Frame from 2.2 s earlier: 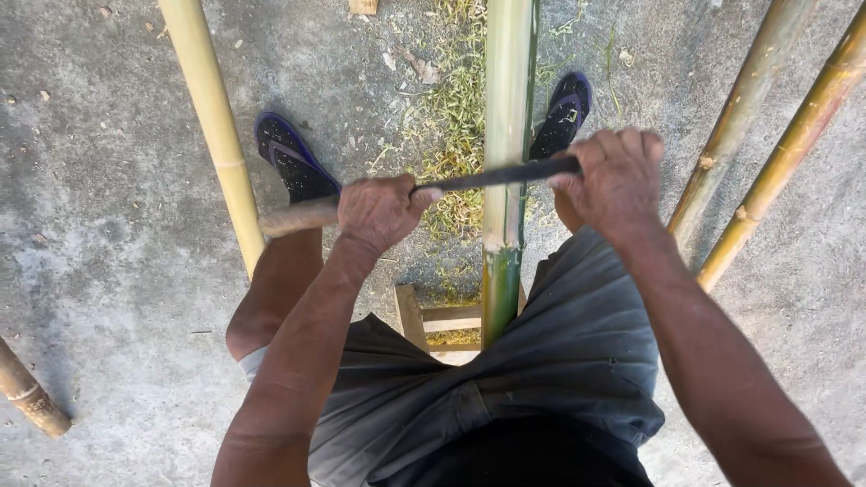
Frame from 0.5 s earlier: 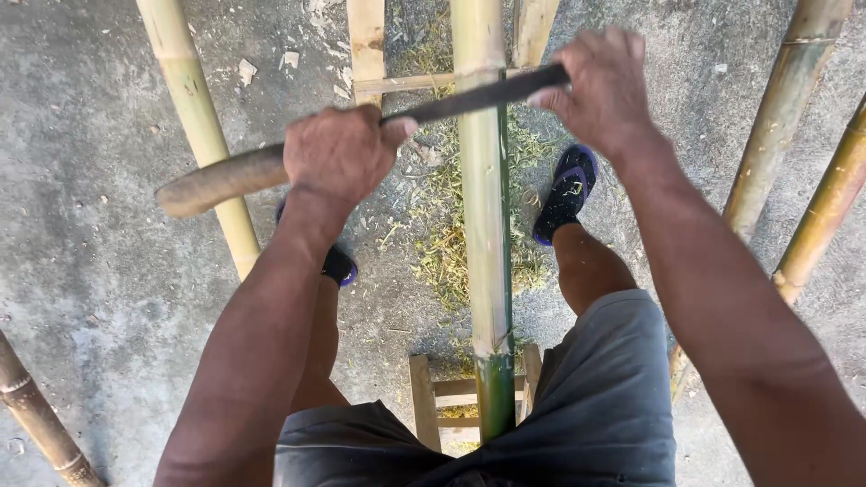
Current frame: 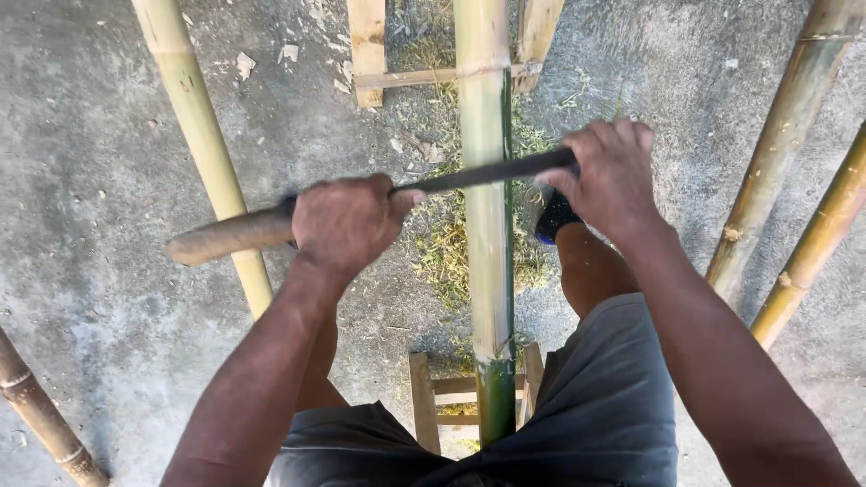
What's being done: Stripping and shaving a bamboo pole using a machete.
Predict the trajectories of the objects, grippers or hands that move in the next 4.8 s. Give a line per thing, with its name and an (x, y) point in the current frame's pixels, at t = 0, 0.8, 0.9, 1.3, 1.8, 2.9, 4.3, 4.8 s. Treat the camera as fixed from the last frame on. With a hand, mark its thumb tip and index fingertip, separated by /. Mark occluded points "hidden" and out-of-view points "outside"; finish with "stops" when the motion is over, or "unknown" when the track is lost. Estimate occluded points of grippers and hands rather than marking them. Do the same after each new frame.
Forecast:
machete with wooden handle: (430, 185) (428, 111) (425, 88) (432, 157) (430, 111) (426, 100) (433, 186) (432, 96)
left hand: (423, 187)/(381, 206) (413, 118)/(378, 131) (411, 114)/(378, 127) (427, 167)/(382, 185) (424, 114)/(378, 134) (415, 102)/(376, 134) (426, 185)/(386, 214) (417, 118)/(403, 133)
right hand: (540, 175)/(564, 151) (545, 87)/(561, 66) (543, 73)/(555, 57) (542, 148)/(559, 120) (540, 96)/(551, 64) (542, 82)/(549, 59) (543, 169)/(550, 147) (536, 66)/(540, 36)

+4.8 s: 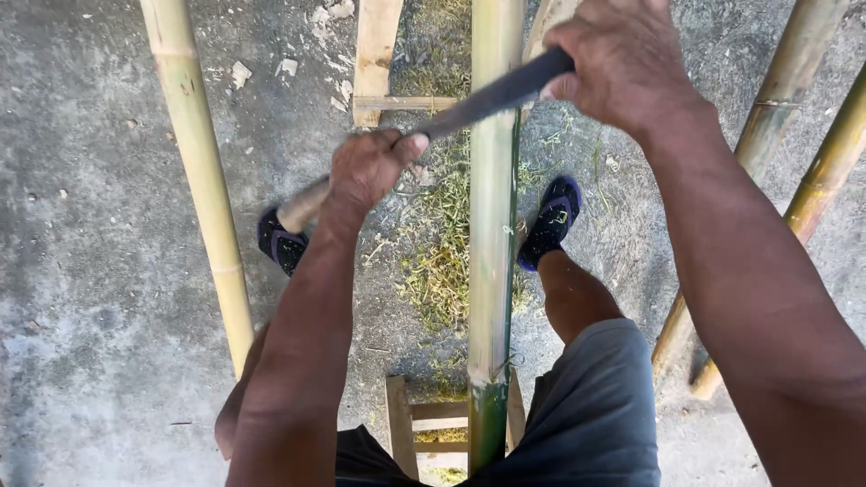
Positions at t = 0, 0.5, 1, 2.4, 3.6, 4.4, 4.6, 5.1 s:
machete with wooden handle: (444, 123) (333, 232) (325, 267) (449, 433) (441, 233) (441, 223) (442, 245) (441, 280)
left hand: (428, 144)/(411, 157) (353, 275)/(366, 289) (346, 313)/(365, 331) outside (429, 248)/(392, 258) (428, 243)/(393, 249) (429, 255)/(394, 260) (435, 273)/(398, 282)
right hand: (545, 101)/(548, 74) (455, 274)/(458, 226) (506, 64)/(562, 36) (484, 390)/(465, 369) (529, 230)/(545, 205) (529, 222)/(544, 201) (529, 241)/(542, 217) (532, 265)/(546, 247)

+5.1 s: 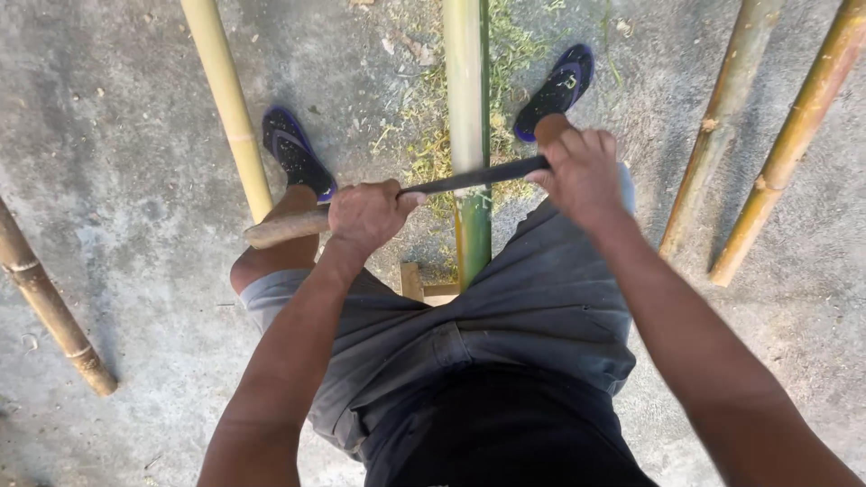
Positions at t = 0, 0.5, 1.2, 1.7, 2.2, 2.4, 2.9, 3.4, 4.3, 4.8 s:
machete with wooden handle: (433, 187) (434, 157) (442, 172) (441, 165) (437, 198) (442, 153) (440, 170) (443, 201) (445, 209) (445, 174)
left hand: (425, 177)/(391, 190) (427, 177)/(392, 183) (433, 184)/(401, 196) (432, 185)/(399, 195) (423, 193)/(399, 194) (427, 176)/(398, 183) (432, 187)/(402, 196) (431, 197)/(407, 202) (433, 203)/(407, 213) (434, 197)/(407, 202)
right hand: (525, 168)/(541, 149) (525, 165)/(539, 140) (532, 175)/(546, 152) (533, 178)/(546, 163) (537, 189)/(541, 164) (534, 146)/(546, 126) (533, 181)/(542, 166) (541, 201)/(549, 192) (545, 195)/(545, 178) (542, 179)/(551, 169)

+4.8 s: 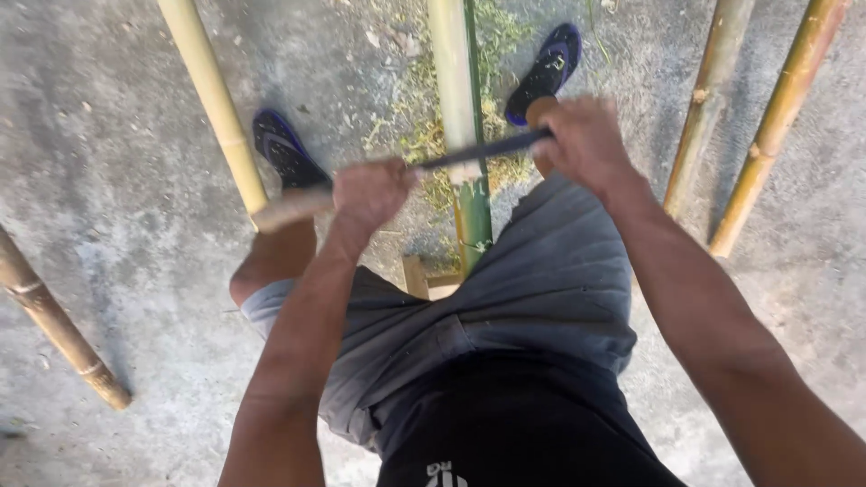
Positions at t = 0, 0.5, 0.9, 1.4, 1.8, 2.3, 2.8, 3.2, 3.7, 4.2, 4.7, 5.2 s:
machete with wooden handle: (436, 162) (436, 168) (442, 184) (439, 148) (434, 154) (440, 199) (357, 118) (305, 180) (308, 124) (346, 118) (449, 34) outside
left hand: (425, 186)/(399, 194) (426, 193)/(397, 202) (428, 194)/(402, 199) (432, 174)/(400, 187) (431, 178)/(400, 190) (426, 195)/(398, 205) (364, 140)/(362, 167) (342, 196)/(342, 207) (336, 167)/(348, 184) (352, 149)/(367, 175) (429, 52)/(409, 63) outside
right hand: (535, 160)/(543, 148) (530, 165)/(536, 151) (537, 169)/(547, 153) (531, 146)/(540, 136) (524, 151)/(538, 138) (530, 185)/(541, 173) (460, 135)/(509, 74) outside outside (423, 70)/(494, 17) (441, 111)/(489, 70) (446, 114)/(493, 68)

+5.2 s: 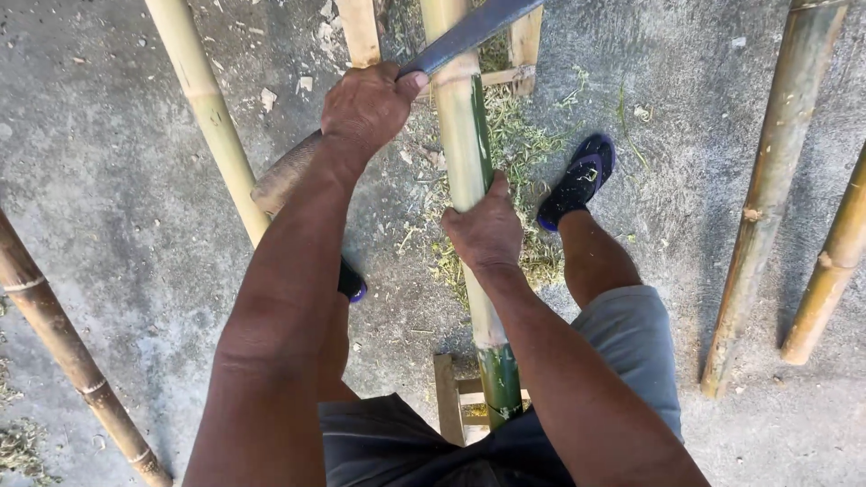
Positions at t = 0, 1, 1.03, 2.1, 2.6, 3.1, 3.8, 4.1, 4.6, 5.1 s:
machete with wooden handle: (426, 62) (451, 108) (450, 101) (435, 80) (443, 84) (427, 59) (443, 148) (436, 82) stops
left hand: (424, 78)/(396, 96) (444, 101)/(411, 121) (446, 105)/(412, 125) (427, 81)/(410, 86) (430, 88)/(416, 105) (430, 80)/(412, 95) (446, 142)/(423, 154) (433, 93)/(421, 114) (435, 96)/(420, 111) (431, 94)/(415, 108)

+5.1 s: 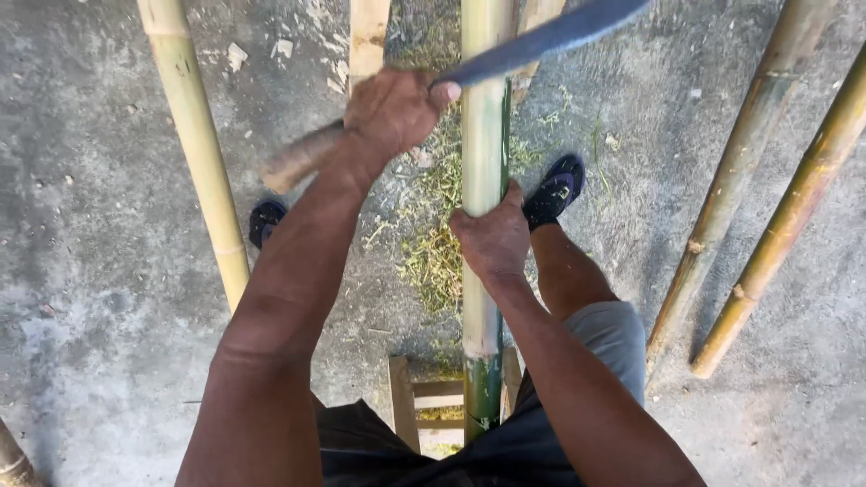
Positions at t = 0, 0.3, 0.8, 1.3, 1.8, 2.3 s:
machete with wooden handle: (460, 76) (483, 98) (483, 161) (454, 62) (465, 75) (457, 70)
left hand: (453, 88)/(427, 99) (461, 110)/(434, 118) (472, 158)/(441, 163) (438, 68)/(436, 102) (455, 81)/(446, 113) (450, 86)/(447, 120)

